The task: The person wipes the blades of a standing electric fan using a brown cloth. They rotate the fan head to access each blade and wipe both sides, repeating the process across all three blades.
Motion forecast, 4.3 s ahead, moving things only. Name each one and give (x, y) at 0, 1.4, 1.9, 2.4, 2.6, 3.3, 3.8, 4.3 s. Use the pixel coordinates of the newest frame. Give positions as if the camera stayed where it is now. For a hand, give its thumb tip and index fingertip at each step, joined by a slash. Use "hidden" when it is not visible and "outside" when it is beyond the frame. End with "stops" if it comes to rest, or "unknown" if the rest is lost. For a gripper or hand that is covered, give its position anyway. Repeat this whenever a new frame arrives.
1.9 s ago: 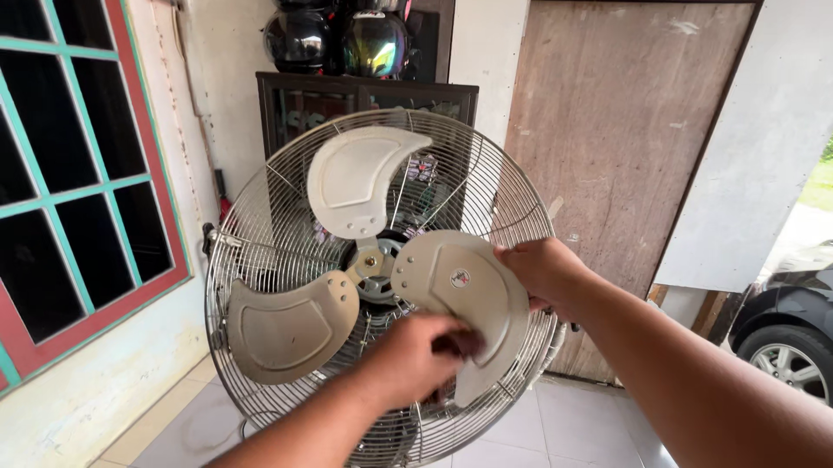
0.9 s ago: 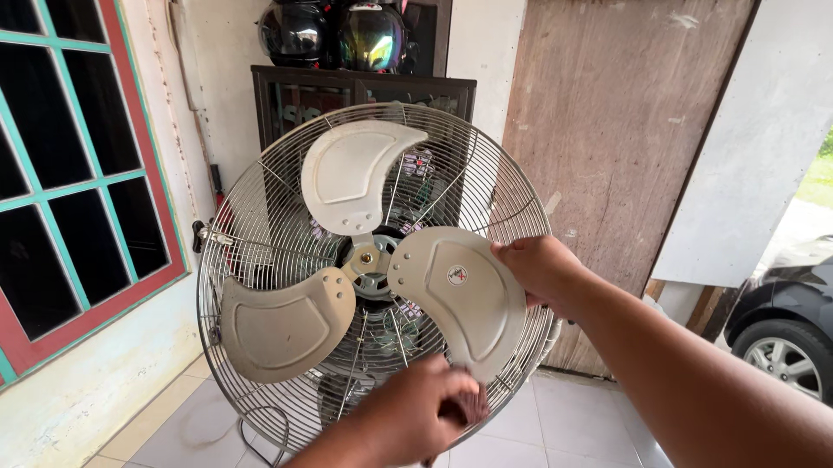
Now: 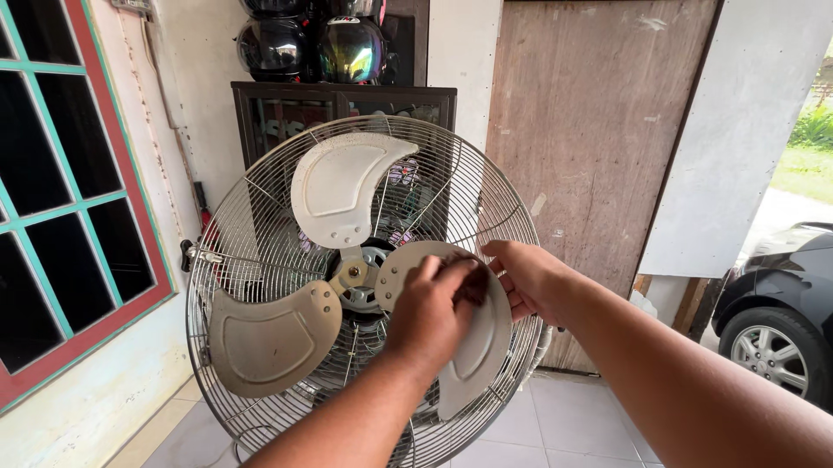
brown cloth: (469, 278) (390, 330) (412, 335) (438, 348) (444, 361) (448, 426) (383, 437) (394, 365)
left hand: (466, 296)/(472, 264) (377, 325)/(372, 319) (402, 321)/(408, 308) (429, 329)/(439, 312) (442, 342)/(455, 322) (441, 415)/(475, 402) (380, 423)/(408, 421) (382, 337)/(404, 339)
right hand: (488, 249)/(477, 282) (475, 247)/(476, 269) (476, 258)/(488, 264) (476, 263)/(480, 248) (476, 264)/(481, 249) (470, 274)/(474, 265) (478, 279)/(482, 269) (476, 308)/(479, 318)

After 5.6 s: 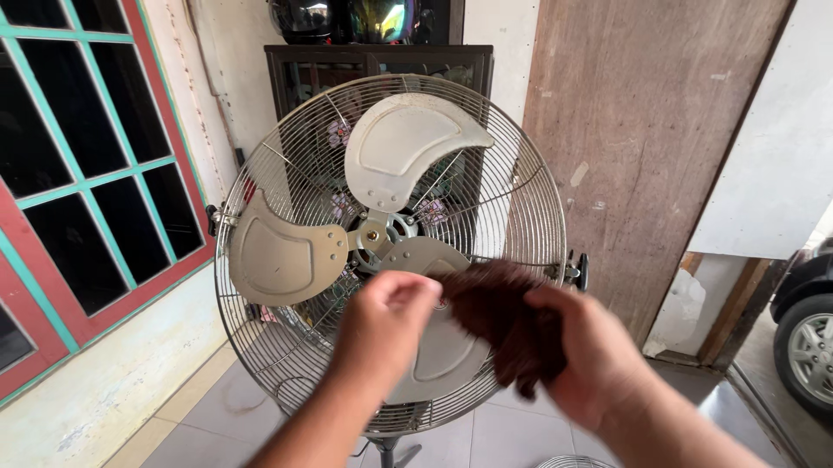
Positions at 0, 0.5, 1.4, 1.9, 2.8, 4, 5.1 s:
brown cloth: (508, 319) (488, 270) (486, 270) (510, 300) (493, 357) (468, 389) (473, 396)
left hand: (434, 287)/(428, 288) (397, 291)/(404, 306) (414, 273)/(413, 294) (420, 263)/(427, 281) (416, 268)/(417, 290) (413, 274)/(424, 305) (419, 302)/(431, 333)
right hand: (536, 294)/(509, 299) (497, 234)/(478, 245) (448, 229)/(429, 258) (493, 244)/(464, 262) (519, 283)/(470, 298) (478, 303)/(443, 324) (483, 295)/(446, 322)

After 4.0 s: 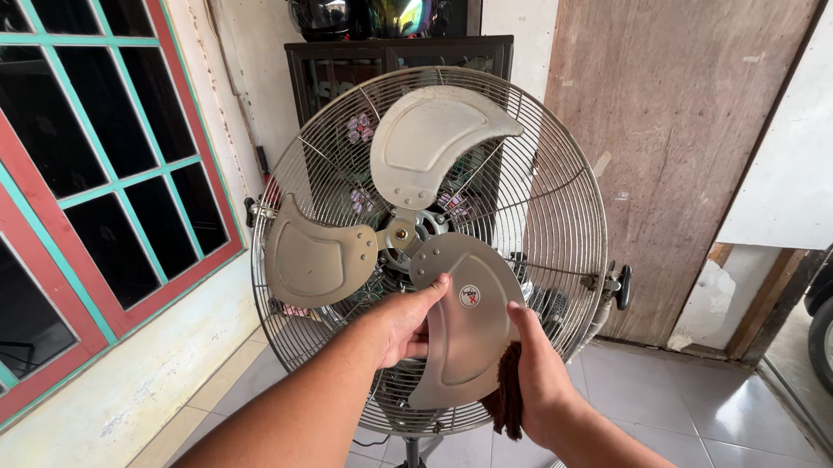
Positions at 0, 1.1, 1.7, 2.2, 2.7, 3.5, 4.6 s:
brown cloth: (506, 393) (512, 400) (504, 415) (475, 418) (399, 430) (479, 307) (513, 341)
left hand: (446, 274)/(456, 305) (453, 303)/(463, 333) (451, 314)/(466, 335) (449, 358)/(456, 360) (382, 383)/(392, 381) (454, 255)/(429, 233) (498, 349)/(525, 335)
right hand: (515, 304)/(477, 325) (521, 296)/(481, 323) (504, 318)/(502, 317) (513, 295)/(513, 292) (523, 283)/(520, 281) (524, 287)/(517, 283) (542, 285)/(515, 275)

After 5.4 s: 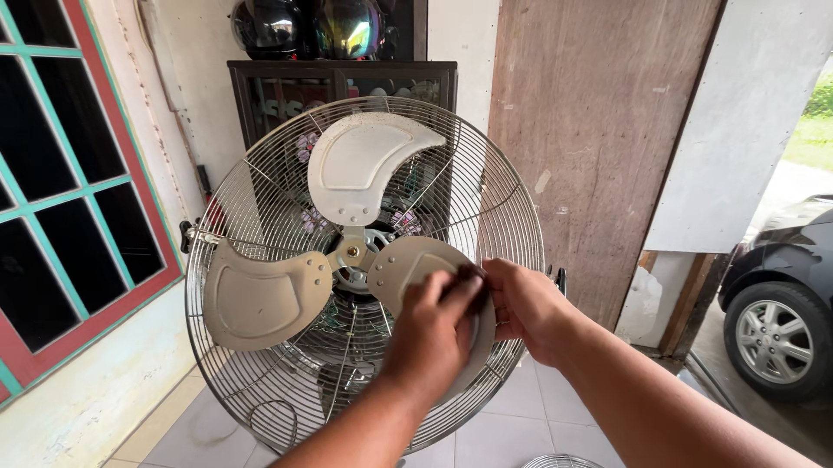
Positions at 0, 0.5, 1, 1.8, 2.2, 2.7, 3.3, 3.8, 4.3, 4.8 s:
brown cloth: (467, 289) (452, 374) (364, 401) (354, 348) (384, 274) (394, 288) (472, 319) (423, 309) (382, 355) (404, 315)
left hand: (468, 309)/(477, 280) (447, 409)/(467, 378) (363, 358)/(375, 332) (368, 296)/(368, 285) (379, 273)/(379, 249) (378, 253)/(372, 242) (467, 332)/(486, 307) (413, 312)/(417, 283) (355, 330)/(363, 325) (377, 273)/(399, 268)
right hand: (490, 265)/(466, 287) (479, 282)/(464, 302) (475, 274)/(471, 289) (480, 272)/(473, 287) (481, 271)/(472, 290) (477, 271)/(470, 283) (487, 276)/(467, 298) (481, 269)/(478, 275) (487, 258)/(482, 266) (492, 246)/(489, 252)

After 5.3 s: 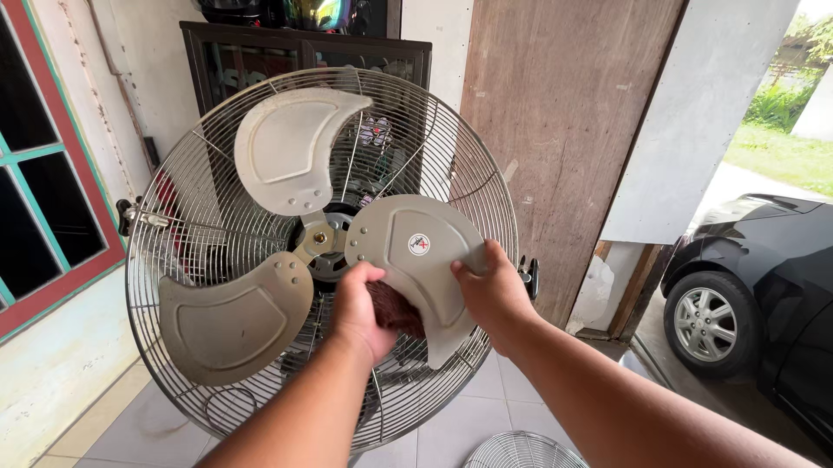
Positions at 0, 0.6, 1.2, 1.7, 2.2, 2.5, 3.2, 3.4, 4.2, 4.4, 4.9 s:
brown cloth: (396, 309) (430, 344) (417, 380) (364, 424) (351, 223) (422, 232) (366, 230) (390, 204) (401, 302) (423, 322) (440, 294)
left hand: (381, 266)/(402, 260) (431, 278)/(445, 281) (435, 300)/(443, 332) (410, 337)/(402, 388) (354, 234)/(332, 223) (429, 262)/(430, 230) (366, 222)/(356, 206) (406, 228)/(401, 202) (389, 266)/(397, 261) (409, 283)/(412, 271) (317, 308)/(314, 324)
right hand: (455, 262)/(478, 242) (452, 243)/(474, 223) (449, 255)/(466, 240) (443, 282)/(451, 270) (470, 255)/(453, 253) (487, 237)/(459, 250) (487, 251)/(452, 253) (491, 243)/(462, 249) (456, 271)/(465, 271) (423, 267)/(430, 275) (445, 281)/(439, 262)

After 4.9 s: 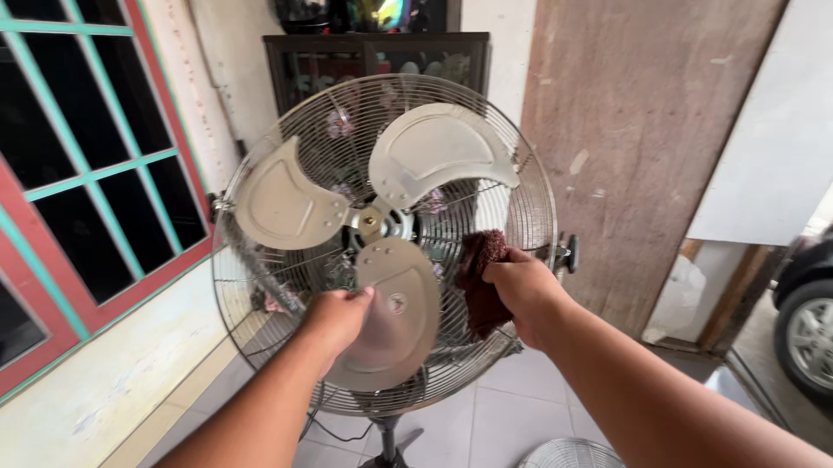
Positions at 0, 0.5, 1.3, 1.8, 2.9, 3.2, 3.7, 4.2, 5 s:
brown cloth: (483, 282) (424, 235) (494, 338) (468, 358) (362, 398) (324, 355) (258, 309) (239, 289) (364, 262)
three-blade metal fan rotor: (370, 222) (360, 226) (369, 225) (370, 223) (368, 227) (349, 230) (349, 230) (349, 230) (369, 228)
left hand: (368, 291)/(367, 306) (394, 296)/(395, 312) (429, 263)/(431, 274) (429, 261)/(431, 273) (421, 274)/(419, 291) (332, 258)/(331, 274) (234, 278)/(259, 281) (212, 246)/(255, 253) (369, 250)/(359, 246)
right hand: (487, 270)/(484, 252) (447, 226)/(407, 230) (530, 253)/(473, 254) (512, 278)/(476, 277) (366, 397)/(367, 355) (336, 331)/(331, 320) (258, 289)/(254, 269) (266, 265)/(261, 261) (497, 217)/(496, 220)

